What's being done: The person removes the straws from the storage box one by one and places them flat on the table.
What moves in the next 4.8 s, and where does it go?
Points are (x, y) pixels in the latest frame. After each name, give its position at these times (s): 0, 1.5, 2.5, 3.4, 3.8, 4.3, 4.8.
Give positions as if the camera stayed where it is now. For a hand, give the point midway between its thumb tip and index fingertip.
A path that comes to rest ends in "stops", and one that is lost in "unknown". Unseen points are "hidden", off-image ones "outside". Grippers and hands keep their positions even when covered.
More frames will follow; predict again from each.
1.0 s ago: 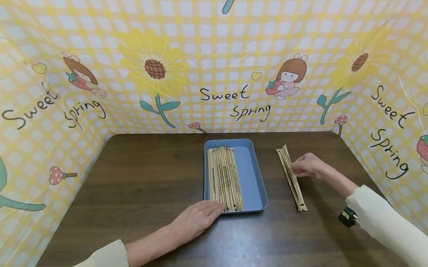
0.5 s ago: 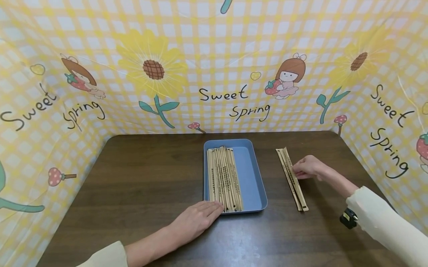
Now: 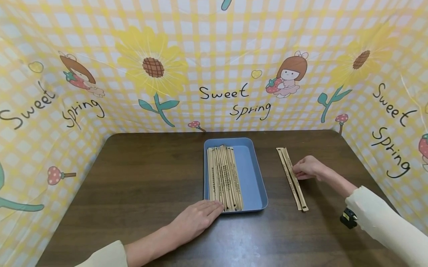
paper-wrapped straw: (296, 179) (295, 178) (287, 172) stops
right hand: (284, 171) (286, 171) (277, 162) (245, 164) (237, 167) (231, 170) (228, 171)

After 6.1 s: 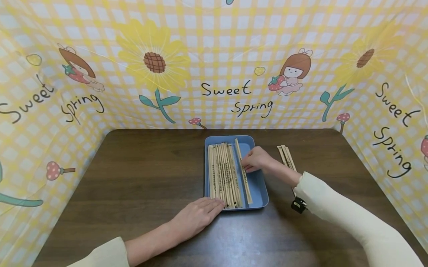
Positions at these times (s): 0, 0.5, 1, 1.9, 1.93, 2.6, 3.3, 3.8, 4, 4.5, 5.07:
paper-wrapped straw: (243, 171) (256, 167) (271, 169) (295, 174) (295, 174) (302, 177) (302, 177) (303, 177) (303, 177) (302, 176) (301, 171)
right hand: (234, 164) (246, 159) (261, 161) (284, 165) (285, 166) (291, 168) (291, 170) (291, 170) (291, 169) (291, 169) (284, 160)

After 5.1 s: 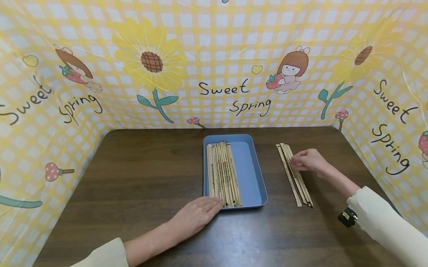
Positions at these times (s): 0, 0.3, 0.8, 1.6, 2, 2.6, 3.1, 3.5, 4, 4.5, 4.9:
right hand: (283, 159) (270, 154) (252, 154) (235, 165) (231, 167) (228, 167) (223, 168) (222, 169) stops

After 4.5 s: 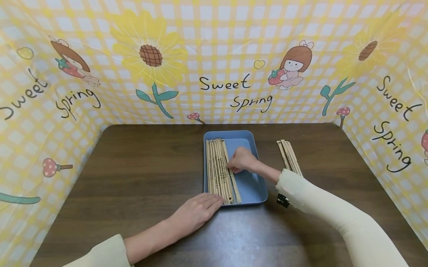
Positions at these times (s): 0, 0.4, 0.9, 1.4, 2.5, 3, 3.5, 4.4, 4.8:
paper-wrapped straw: (231, 171) (231, 170) (234, 170) (245, 162) (281, 166) (296, 169) (302, 170) stops
right hand: (222, 167) (221, 168) (224, 165) (235, 158) (269, 161) (283, 162) (289, 164) stops

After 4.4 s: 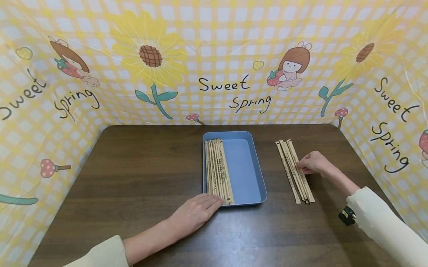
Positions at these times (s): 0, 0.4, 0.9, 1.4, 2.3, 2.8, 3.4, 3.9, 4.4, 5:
right hand: (289, 166) (290, 166) (291, 165) (291, 162) (261, 157) (241, 161) (226, 163) (221, 169) (218, 169) (216, 172)

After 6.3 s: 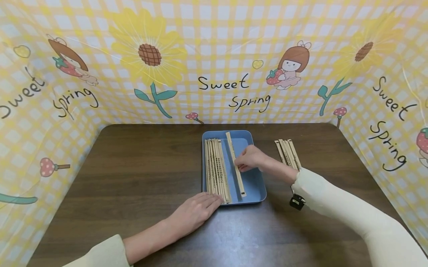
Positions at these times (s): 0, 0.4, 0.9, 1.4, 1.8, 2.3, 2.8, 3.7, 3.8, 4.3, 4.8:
paper-wrapped straw: (236, 164) (251, 160) (275, 161) (287, 162) (294, 164) (300, 167) stops
right hand: (230, 164) (244, 160) (268, 161) (280, 162) (287, 165) (292, 168) (292, 169) (283, 159) (276, 158) (246, 163) (226, 170)

